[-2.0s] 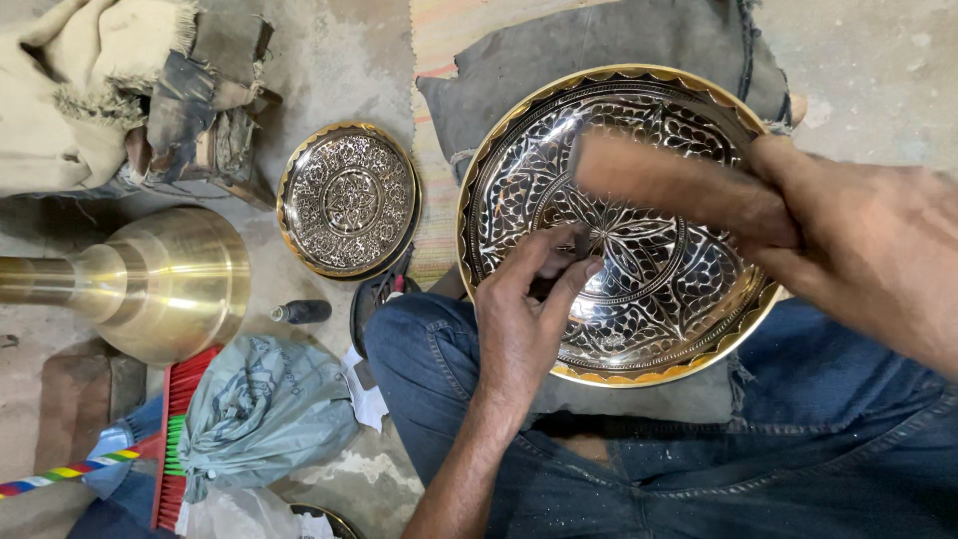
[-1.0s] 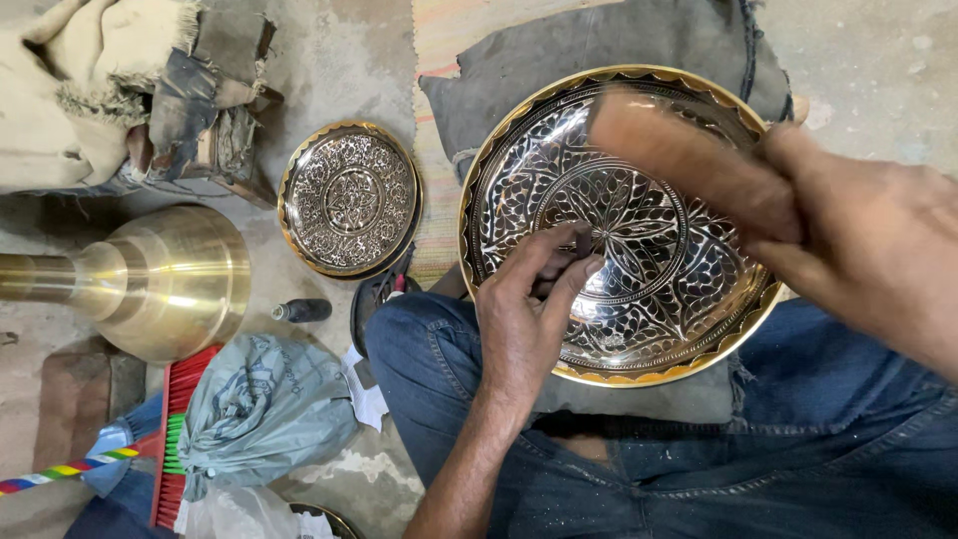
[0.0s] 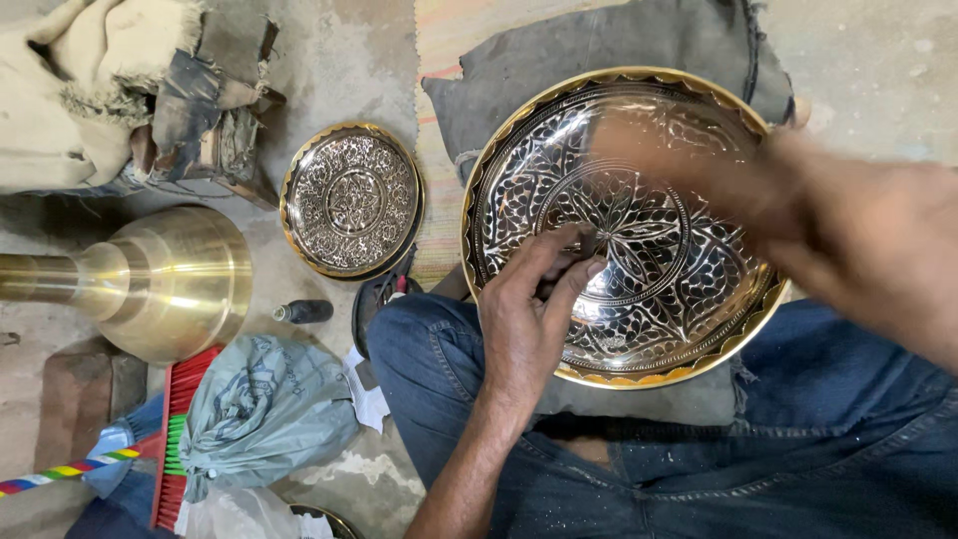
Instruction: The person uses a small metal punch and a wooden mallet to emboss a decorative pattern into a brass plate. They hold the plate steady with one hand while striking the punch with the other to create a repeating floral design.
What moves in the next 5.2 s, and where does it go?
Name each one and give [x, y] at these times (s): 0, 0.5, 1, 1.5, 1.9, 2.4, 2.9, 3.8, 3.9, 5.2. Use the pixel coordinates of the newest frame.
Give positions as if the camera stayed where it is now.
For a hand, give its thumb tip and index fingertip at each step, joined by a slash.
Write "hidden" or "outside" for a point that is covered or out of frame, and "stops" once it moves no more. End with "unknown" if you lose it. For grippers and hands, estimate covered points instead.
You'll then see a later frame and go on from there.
wooden mallet stick: [700, 172] [720, 170] [696, 242] [925, 195] [904, 248] [906, 279] [897, 210] [853, 205] [840, 216] [659, 173]
small metal punch: [588, 244] [589, 246] [589, 251] [401, 251] hidden hidden hidden [621, 239] [615, 236] [579, 249]
left hand: [597, 269]/[583, 230] [599, 267]/[584, 229] [595, 268]/[583, 230] [431, 244]/[404, 228] [462, 220]/[486, 222] [512, 245]/[528, 246] [515, 239]/[528, 232] [639, 264]/[622, 227] [630, 263]/[612, 231] [595, 272]/[578, 250]
right hand: [749, 237]/[763, 179] [772, 260]/[781, 211] [766, 276]/[783, 236] [858, 226]/[871, 244] [869, 251]/[874, 277] [866, 290]/[842, 290] [827, 263]/[832, 264] [780, 255]/[801, 239] [769, 271]/[795, 249] [737, 171]/[725, 110]

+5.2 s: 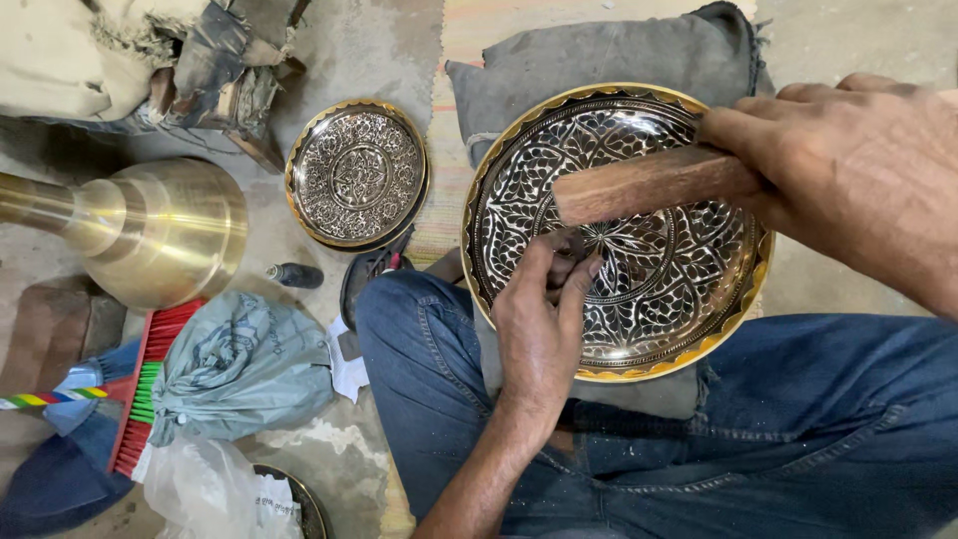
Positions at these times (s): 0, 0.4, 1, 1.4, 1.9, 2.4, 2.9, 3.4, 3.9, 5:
wooden mallet stick: [659, 183] [659, 209] [657, 171] [661, 191] [660, 177] [662, 219] [659, 196] [655, 182] [664, 176] [664, 218]
right hand: [728, 190]/[725, 133] [721, 203]/[719, 158] [716, 205]/[728, 168] [733, 218]/[719, 162] [734, 212]/[728, 163] [723, 229]/[708, 169] [724, 216]/[723, 169] [723, 211]/[733, 178] [719, 212]/[735, 178] [730, 228]/[727, 179]

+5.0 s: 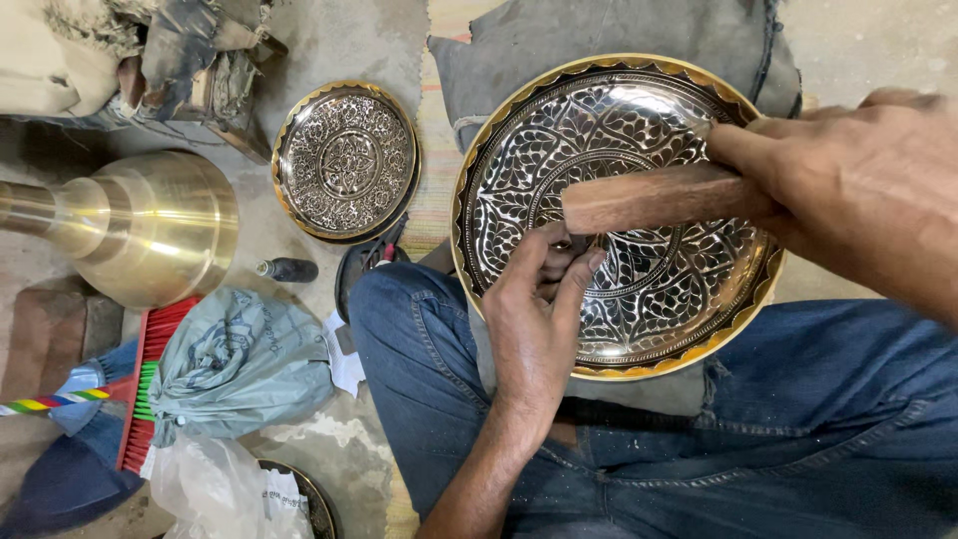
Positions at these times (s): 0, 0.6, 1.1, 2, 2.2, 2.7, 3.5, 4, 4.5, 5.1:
large engraved brass plate: [618, 217] [618, 217] [618, 217] [618, 217] [618, 217] [618, 217] [618, 217] [618, 217] [624, 219] [594, 211]
wooden mallet stick: [668, 198] [669, 136] [667, 176] [666, 173] [672, 198] [698, 104] [676, 198] [680, 212] [861, 282] [754, 112]
small metal punch: [579, 241] [577, 237] [579, 236] [578, 237] [579, 245] [578, 236] [582, 240] [583, 247] [470, 236] [579, 279]
left hand: [591, 259]/[575, 234] [592, 259]/[578, 233] [594, 263]/[576, 233] [591, 261]/[575, 228] [589, 261]/[574, 229] [593, 258]/[574, 226] [591, 263]/[575, 226] [589, 265]/[576, 225] [497, 246]/[477, 217] [601, 302]/[588, 267]
right hand: [740, 207]/[737, 153] [732, 193]/[734, 143] [750, 213]/[744, 152] [739, 203]/[735, 158] [749, 210]/[734, 148] [731, 188]/[742, 132] [750, 217]/[749, 170] [746, 238]/[756, 195] [772, 327]/[835, 305] [758, 190]/[797, 129]

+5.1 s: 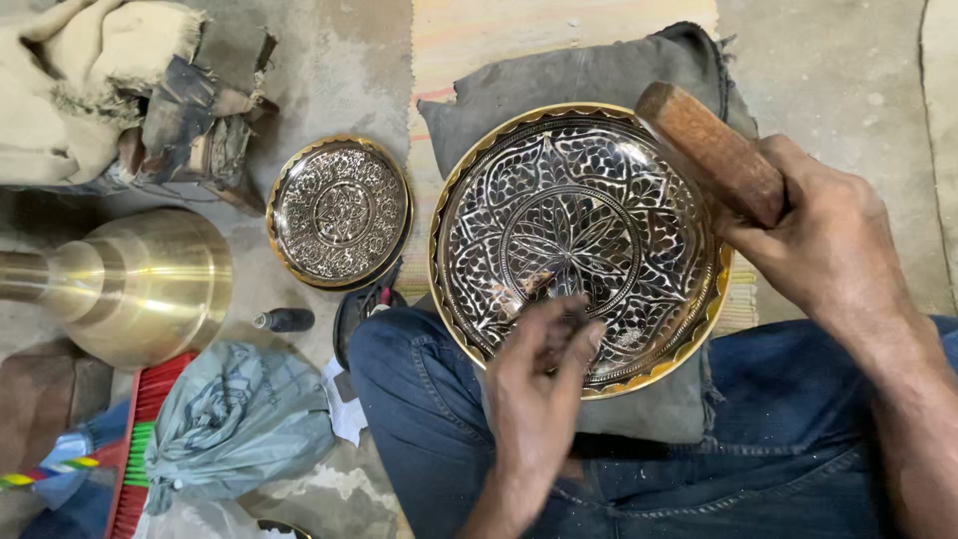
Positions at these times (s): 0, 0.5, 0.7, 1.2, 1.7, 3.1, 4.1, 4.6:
wooden mallet stick: [716, 154] [740, 184] [716, 223] [713, 227] [721, 228] [708, 251] [723, 245] [745, 222]
small metal punch: [572, 314] [600, 256] [608, 254] [611, 252] [615, 252] stops
left hand: [595, 336]/[579, 303] [609, 280]/[598, 245] [613, 284]/[605, 246] [613, 283]/[607, 246] [619, 287]/[607, 245] stops
right hand: [728, 223]/[755, 168] [756, 247]/[781, 175] [757, 273]/[753, 197] [756, 265]/[762, 219] [769, 279]/[770, 239] [765, 284]/[771, 241] [764, 287]/[775, 246] [767, 291]/[771, 253]

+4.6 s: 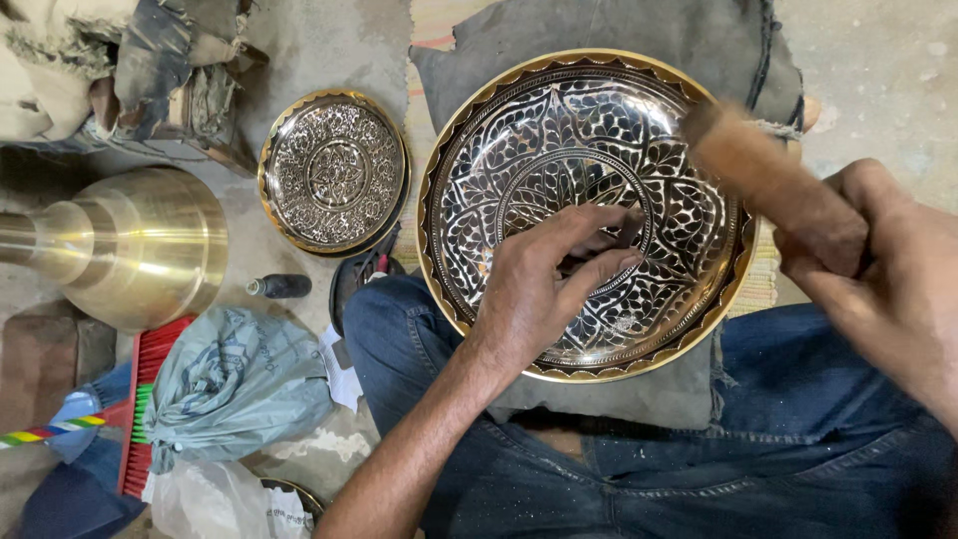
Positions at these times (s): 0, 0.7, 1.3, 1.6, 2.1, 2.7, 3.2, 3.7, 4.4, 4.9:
wooden mallet stick: [778, 189] [740, 232] [765, 201] [737, 234] [735, 233] [780, 205] [792, 178] [740, 237] [758, 198] [738, 240]
right hand: [796, 269]/[805, 226] [791, 277]/[804, 233] [795, 259]/[814, 223] [797, 291]/[803, 246] [802, 275]/[802, 240] [788, 269]/[812, 237] [784, 258]/[808, 217] [806, 273]/[810, 231] [791, 260]/[813, 229] [815, 287]/[816, 243]

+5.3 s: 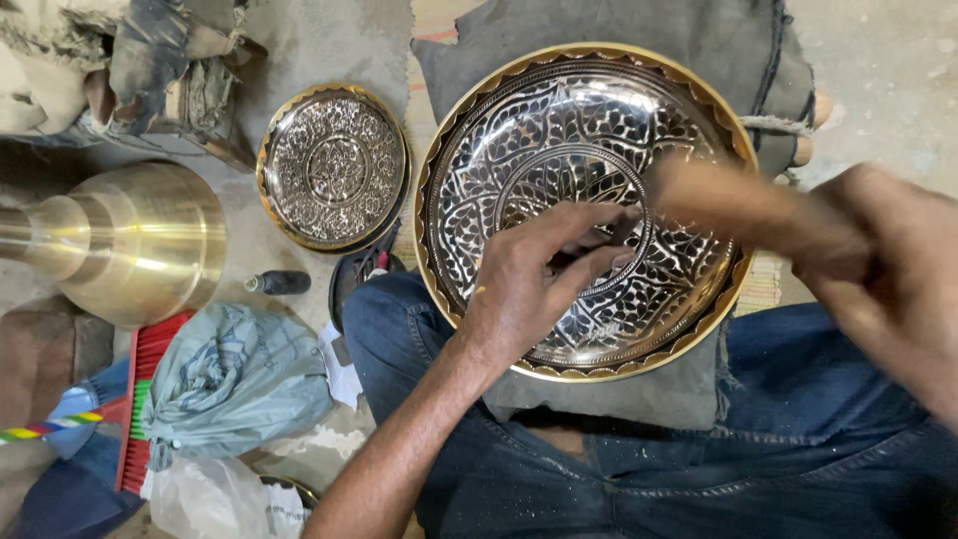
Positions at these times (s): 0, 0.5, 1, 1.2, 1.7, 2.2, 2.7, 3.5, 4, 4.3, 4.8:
large engraved brass plate: [585, 211] [585, 211] [585, 211] [585, 211] [585, 211] [585, 211] [585, 211] [585, 211] [594, 219] [630, 227] [638, 229]
wooden mallet stick: [760, 213] [792, 182] [797, 182] [727, 229] [733, 236] [753, 218] [731, 224] [883, 242] [875, 195] [928, 247] [915, 211]
small metal punch: [624, 226] [623, 231] [622, 227] [617, 235] [614, 241] [622, 234] [621, 238] [443, 198] [437, 177] [385, 218] [602, 179]
left hand: [617, 260]/[617, 211] [618, 264]/[617, 219] [614, 258]/[620, 213] [617, 259]/[620, 212] [617, 265]/[613, 217] [616, 266]/[611, 222] [621, 270]/[617, 222] [473, 201]/[460, 181] [459, 186]/[442, 171] [416, 207]/[380, 196] [622, 201]/[602, 163]
right hand: [803, 268]/[814, 227] [798, 276]/[810, 232] [808, 247]/[836, 208] [809, 266]/[812, 238] [801, 278]/[799, 237] [797, 280]/[802, 243] [793, 267]/[807, 222] [857, 231]/[841, 245] [774, 230]/[805, 209] [799, 262]/[835, 236] [836, 258]/[923, 216]

